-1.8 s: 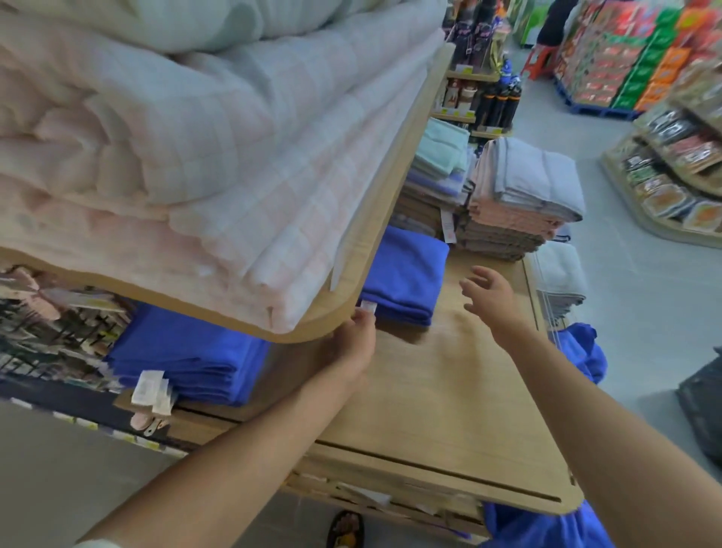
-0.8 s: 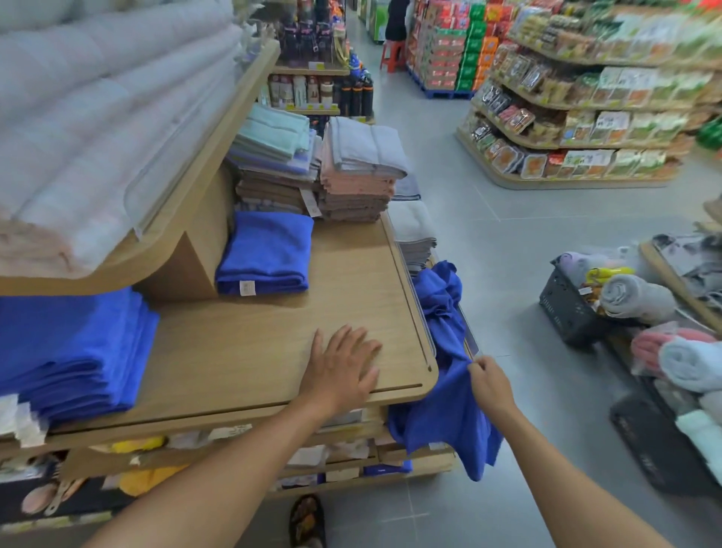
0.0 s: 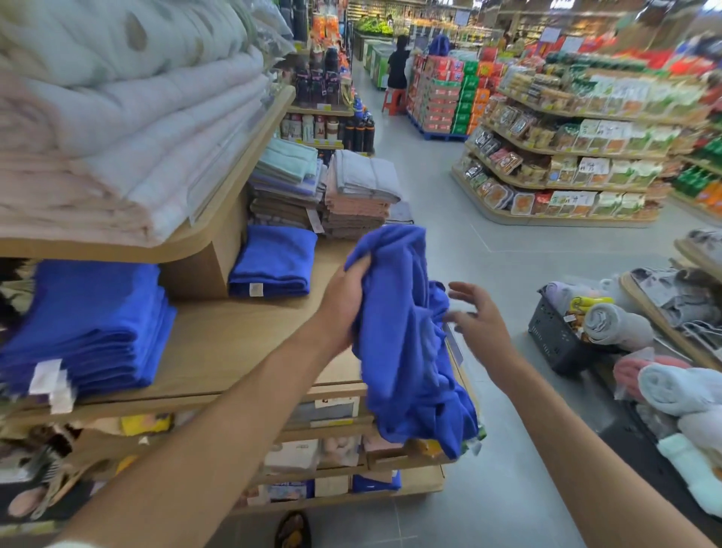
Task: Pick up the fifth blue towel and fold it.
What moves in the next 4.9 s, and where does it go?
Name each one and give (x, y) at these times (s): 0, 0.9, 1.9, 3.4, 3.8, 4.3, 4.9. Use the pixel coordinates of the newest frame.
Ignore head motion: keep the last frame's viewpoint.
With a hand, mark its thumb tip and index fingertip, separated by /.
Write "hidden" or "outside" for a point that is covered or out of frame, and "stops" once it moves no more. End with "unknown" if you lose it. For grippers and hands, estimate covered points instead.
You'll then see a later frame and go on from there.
blue towel with white tag: (395, 322) (278, 301) (287, 330) (387, 384) (400, 370) (411, 352) (438, 298)
left hand: (375, 259)/(390, 259) (224, 329)/(244, 337) (270, 339)/(285, 333) (405, 282)/(401, 273) (419, 316)/(423, 308) (426, 252)/(420, 259) (346, 102)/(360, 103)
right hand: (448, 318)/(445, 293) (404, 164)/(396, 136) (296, 360)/(278, 384) (436, 350)/(432, 372) (448, 325)/(450, 328) (441, 308)/(437, 319) (451, 96)/(435, 103)

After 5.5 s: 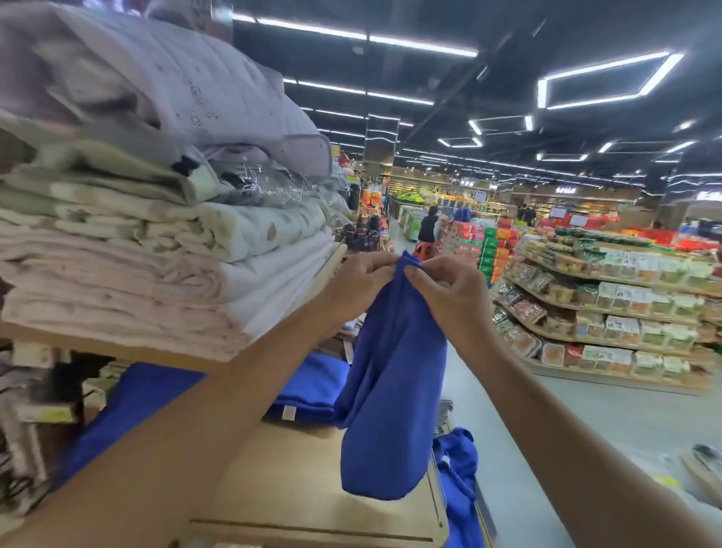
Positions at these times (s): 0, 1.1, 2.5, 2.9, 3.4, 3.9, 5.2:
blue towel with white tag: (393, 379) (320, 396) (324, 486) (301, 506) (297, 534) (303, 526) (331, 498)
left hand: (394, 265)/(418, 264) (343, 230)/(354, 243) (216, 375)/(232, 371) (200, 418)/(212, 416) (184, 431)/(197, 430) (181, 432)/(195, 430) (257, 447)/(259, 435)
right hand: (408, 268)/(410, 275) (349, 318)/(349, 313) (422, 439)/(429, 414) (410, 486)/(419, 487) (409, 481)/(403, 467) (418, 462)/(402, 465) (375, 464)/(392, 435)

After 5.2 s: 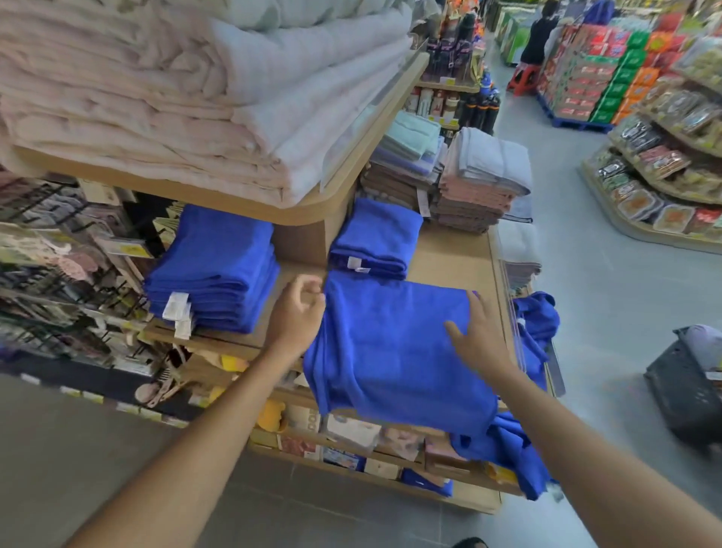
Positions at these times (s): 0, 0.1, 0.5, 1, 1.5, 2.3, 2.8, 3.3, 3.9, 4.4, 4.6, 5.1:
blue towel with white tag: (397, 350) (397, 345) (395, 349) (389, 358) (391, 352) (399, 343) (398, 348) (404, 334) (410, 313) (406, 342) stops
left hand: (320, 297)/(322, 286) (301, 350)/(305, 352) (318, 400)/(334, 407) (293, 426)/(282, 443) (306, 386)/(289, 386) (362, 336)/(352, 305) (333, 284)/(319, 279) (330, 261)/(334, 252) (331, 236)/(331, 227) (309, 370)/(319, 364) (351, 328)/(361, 315) (370, 327)/(362, 297)
right hand: (447, 324)/(469, 298) (436, 346)/(450, 321) (435, 351)/(448, 328) (434, 352)/(448, 328) (434, 352)/(447, 329) (435, 352)/(447, 328) (480, 303)/(475, 290) (494, 285)/(496, 285) (513, 268)/(513, 262) (514, 401)/(506, 393) (453, 353)/(443, 338) (448, 353)/(477, 328)

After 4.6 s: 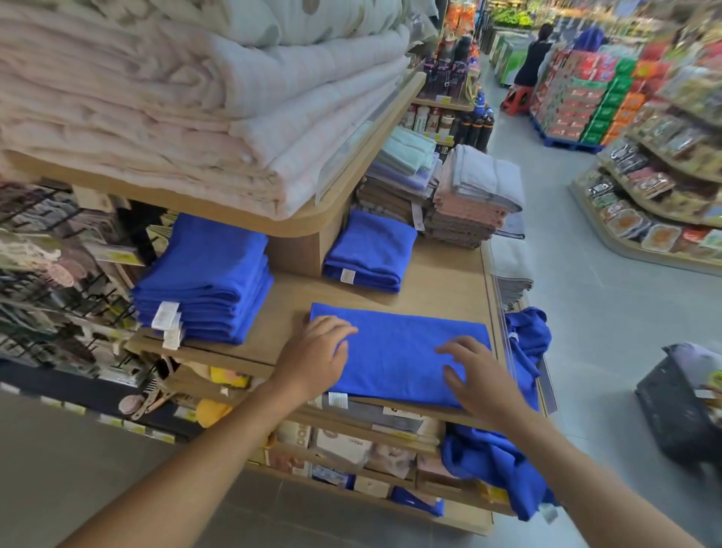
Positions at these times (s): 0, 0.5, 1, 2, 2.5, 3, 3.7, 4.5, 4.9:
blue towel with white tag: (397, 355) (400, 358) (403, 359) (395, 349) (361, 353) (350, 355) (352, 355) (389, 278) (377, 238)
left hand: (343, 341)/(354, 327) (363, 339)/(355, 309) (363, 339)/(354, 310) (421, 412)/(385, 337) (332, 349)/(320, 313) (292, 350)/(295, 317) (329, 337)/(324, 308) (360, 291)/(358, 278) (352, 248)/(351, 257)
right hand: (445, 368)/(436, 352) (441, 367)/(469, 343) (476, 356)/(482, 359) (458, 317)/(460, 314) (377, 301)/(382, 288) (303, 336)/(307, 331) (365, 337)/(393, 338) (402, 262)/(405, 253) (392, 235)/(400, 238)

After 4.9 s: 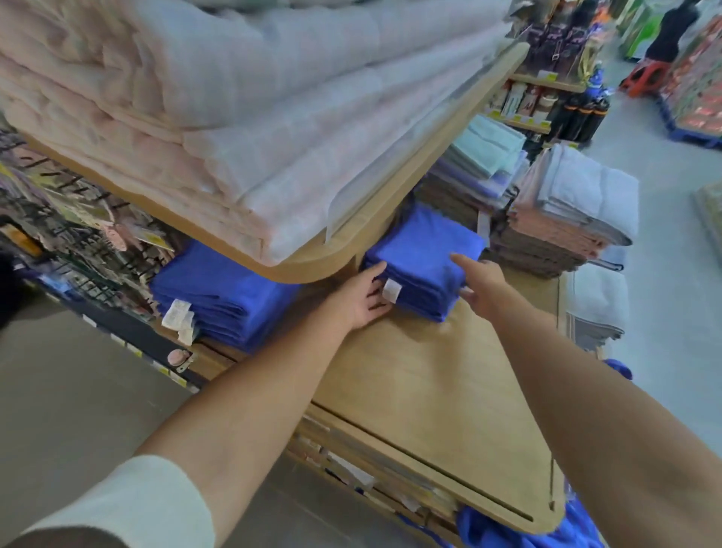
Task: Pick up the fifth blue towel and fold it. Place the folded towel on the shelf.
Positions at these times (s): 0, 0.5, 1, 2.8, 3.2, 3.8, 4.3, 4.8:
blue towel with white tag: hidden hidden (578, 482) (457, 359) (460, 397) (482, 436) (480, 428) (481, 425)
left hand: (393, 265)/(391, 272) (422, 336)/(424, 332) (529, 425)/(530, 392) unknown
right hand: (445, 254)/(455, 257) (521, 276)/(522, 266) (582, 481)/(582, 456) (459, 406)/(461, 397) (442, 483)/(435, 460) (490, 457)/(495, 470) (487, 460)/(494, 473) (493, 462)/(496, 472)

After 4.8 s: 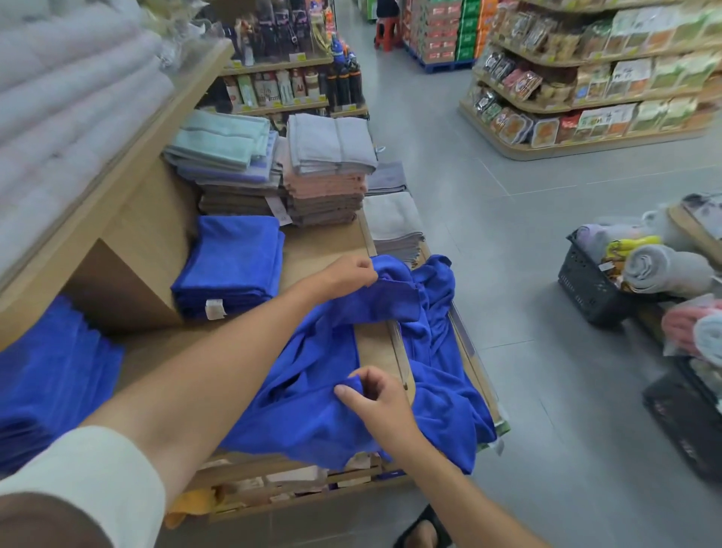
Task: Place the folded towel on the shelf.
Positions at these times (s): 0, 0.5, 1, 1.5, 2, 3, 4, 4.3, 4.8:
blue towel with white tag: (322, 367) (323, 376) (306, 372) (233, 375) (218, 361) (135, 381) (140, 384) (171, 485) (191, 492)
left hand: (373, 280)/(368, 282) (380, 280)/(383, 273) (296, 203)/(274, 225) outside/(117, 11) (137, 61)/(171, 92) outside/(80, 41) outside outside outside
right hand: (338, 388)/(346, 394) (350, 387)/(337, 379) (297, 306)/(274, 299) (214, 314)/(199, 307) (112, 65)/(61, 37) (104, 201)/(153, 222) (386, 313)/(375, 310) (381, 332)/(395, 296) (360, 372)/(365, 366)

